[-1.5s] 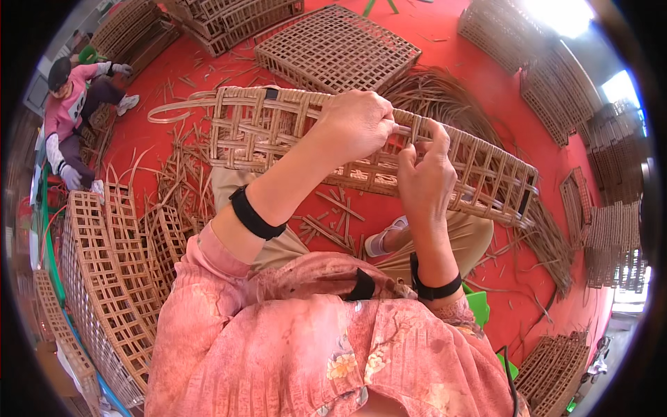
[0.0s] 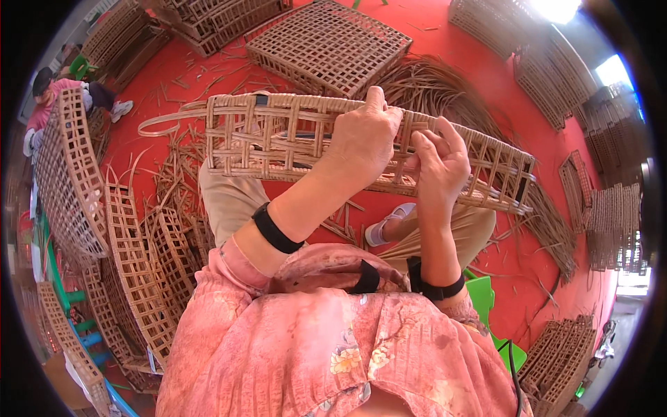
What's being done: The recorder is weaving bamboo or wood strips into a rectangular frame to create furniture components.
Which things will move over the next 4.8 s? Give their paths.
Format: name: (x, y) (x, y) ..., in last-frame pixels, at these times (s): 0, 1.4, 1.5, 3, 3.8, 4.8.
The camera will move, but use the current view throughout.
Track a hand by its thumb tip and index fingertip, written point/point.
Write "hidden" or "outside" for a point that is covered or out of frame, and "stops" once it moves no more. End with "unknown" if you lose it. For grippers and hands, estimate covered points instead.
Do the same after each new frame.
rectangular woven basket frame: (370, 148) (394, 152) (394, 153) (400, 155) (414, 150) (403, 150)
single long weaving strip: (167, 123) (180, 108) (181, 108) (191, 107) (511, 135) (502, 151)
left hand: (387, 124)/(394, 118) (435, 132)/(433, 126) (439, 131)/(436, 125) (477, 142)/(458, 136) (503, 136)/(493, 142) (494, 154)/(484, 146)
right hand: (420, 135)/(435, 121) (457, 142)/(462, 122) (462, 141)/(465, 123) (491, 152)/(497, 138) (525, 157)/(529, 148) (502, 159)/(502, 154)

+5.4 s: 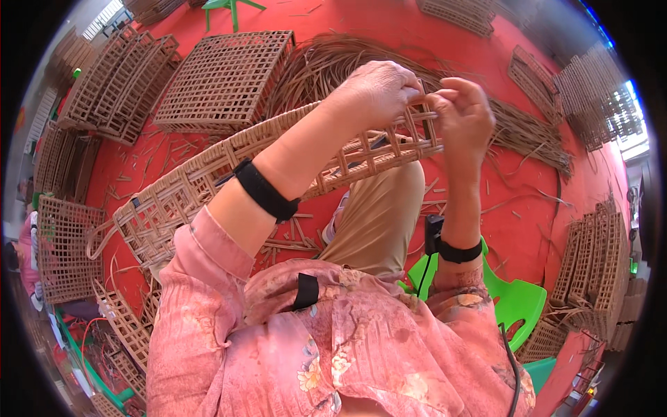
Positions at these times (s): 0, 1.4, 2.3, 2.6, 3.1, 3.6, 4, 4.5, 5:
rectangular woven basket frame: (279, 167) (271, 167) (290, 158) (296, 153) (287, 155) (231, 175) (230, 181) (231, 196) (224, 201)
single long weaving strip: (427, 100) (427, 94) (433, 92) (435, 87) (454, 83) (490, 84) (484, 85) (504, 88) (469, 89)
left hand: (413, 97)/(411, 91) (417, 95)/(407, 91) (229, 147)/(209, 121) (153, 199)/(134, 182) (150, 215)/(125, 206) (152, 219)/(118, 236) (151, 219)/(126, 201) (162, 220)/(144, 207) (146, 229)/(141, 215)
right hand: (434, 96)/(443, 84) (430, 99)/(439, 79) (442, 82)/(439, 87) (445, 78)/(441, 82) (479, 77)/(476, 79) (542, 99)/(537, 86) (537, 93)/(533, 81) (549, 93)/(547, 84) (489, 47)/(494, 38)

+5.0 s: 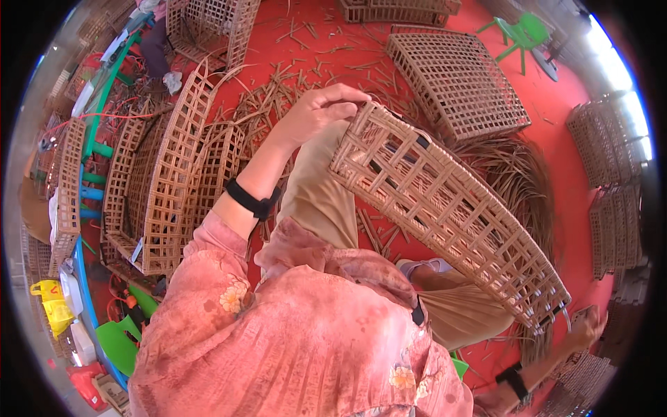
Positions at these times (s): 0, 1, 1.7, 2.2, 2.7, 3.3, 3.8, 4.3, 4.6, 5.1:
rectangular woven basket frame: (448, 206) (429, 175) (471, 213) (480, 206) (483, 207) (481, 206) (488, 215) (491, 219) stops
left hand: (357, 117)/(368, 102) (368, 109)/(384, 93) (407, 117)/(427, 106) (432, 130)/(451, 117) (441, 132)/(459, 124) (473, 161)/(492, 154) (487, 166)/(501, 164) (504, 192)/(519, 186) (515, 201)/(530, 194) (519, 207)/(531, 203)
right hand: (593, 309)/(599, 308) (416, 145)/(430, 119) (423, 130)/(438, 127) (465, 160)/(479, 139) (458, 143)/(470, 146) (503, 195)/(512, 174) (525, 210)/(534, 190) (530, 220)/(534, 209) (539, 220)/(540, 210) (538, 233)/(542, 218)

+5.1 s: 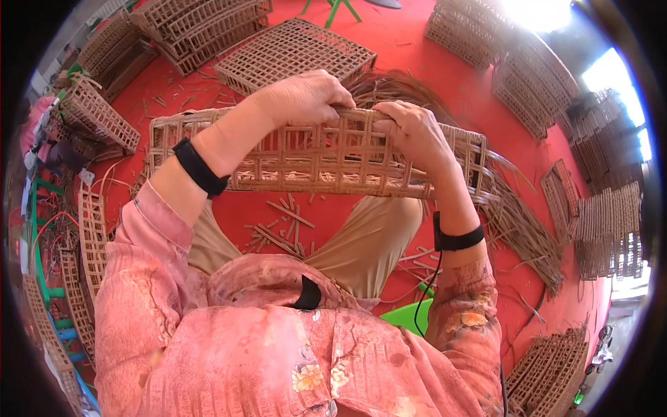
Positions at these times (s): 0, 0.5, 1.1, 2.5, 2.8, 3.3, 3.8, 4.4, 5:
rectangular woven basket frame: (321, 152) (325, 157) (327, 155) (333, 152) (331, 152) (336, 151) (325, 152) (317, 143) (291, 143)
left hand: (333, 119)/(351, 107) (380, 128)/(387, 113) (398, 121)/(399, 114) (438, 137)/(434, 127) (438, 139)/(436, 126) (442, 134)/(440, 125) (445, 138)/(443, 129) (476, 145)/(470, 140) (343, 73)/(344, 70)
right hand: (378, 124)/(377, 109) (424, 141)/(422, 116) (424, 133)/(423, 119) (452, 141)/(450, 124) (452, 140)/(450, 124) (455, 136)/(450, 127) (493, 156)/(487, 159) (503, 142)/(497, 140) (441, 137)/(447, 128)

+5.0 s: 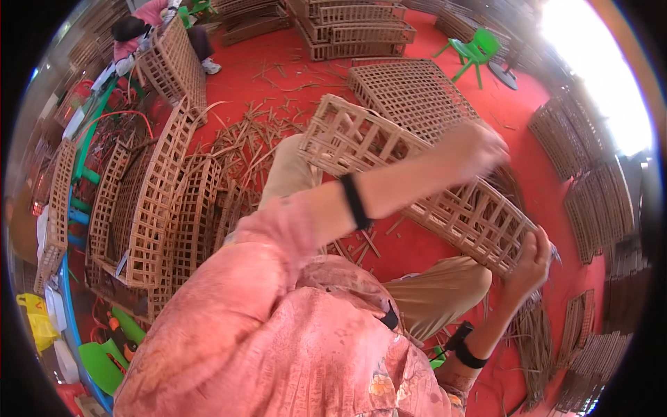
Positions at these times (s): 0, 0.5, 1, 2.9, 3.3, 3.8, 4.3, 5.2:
rectangular woven basket frame: (422, 182) (407, 176) (353, 126) (345, 74) (363, 103) (398, 125) (424, 151) (424, 164)
bunch of long weaving strips: hidden hidden hidden (404, 46) (418, 90) (449, 207) (482, 199) (454, 132)
left hand: (501, 158)/(498, 153) (302, 117)/(330, 121) (510, 97)/(483, 99) outside (480, 180)/(473, 149) (512, 229)/(512, 197) (493, 252)/(516, 208) outside
right hand: (533, 237)/(538, 231) (329, 172)/(327, 144) (481, 146)/(517, 125) (445, 178)/(430, 180) (482, 198)/(466, 182) (515, 208)/(501, 184) (514, 222)/(507, 207) (520, 221)/(517, 216)

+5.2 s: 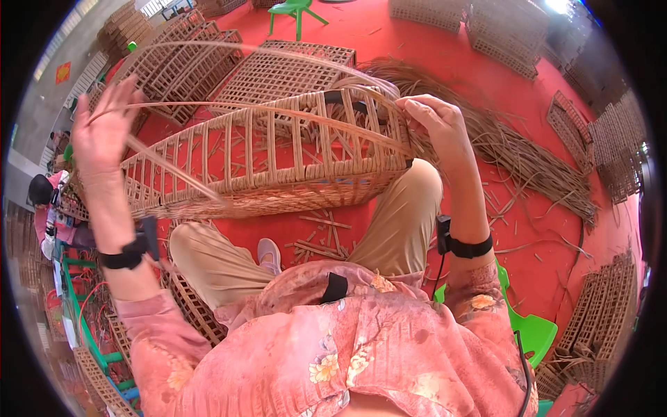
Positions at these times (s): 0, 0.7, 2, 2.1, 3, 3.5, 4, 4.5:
rectangular woven basket frame: (266, 156) (259, 170) (259, 170) (259, 170) (232, 177) (246, 172) stops
bunch of long weaving strips: (261, 107) (303, 146) (346, 80) (292, 76) (172, 167) (172, 172) (246, 96) (329, 179)
left hand: (89, 92)/(118, 82) (105, 159)/(115, 189) (291, 89)/(281, 76) (198, 76)/(189, 75) (123, 171)/(125, 188) (147, 160)/(145, 155) (122, 180)/(148, 186) (443, 202)/(426, 189)
right hand: (406, 107)/(401, 104) (551, 159)/(543, 160) (464, 175)/(447, 172) (443, 148)/(428, 136) (252, 159)/(262, 160) (211, 178)/(229, 176) (597, 69)/(576, 64) (447, 194)/(476, 98)

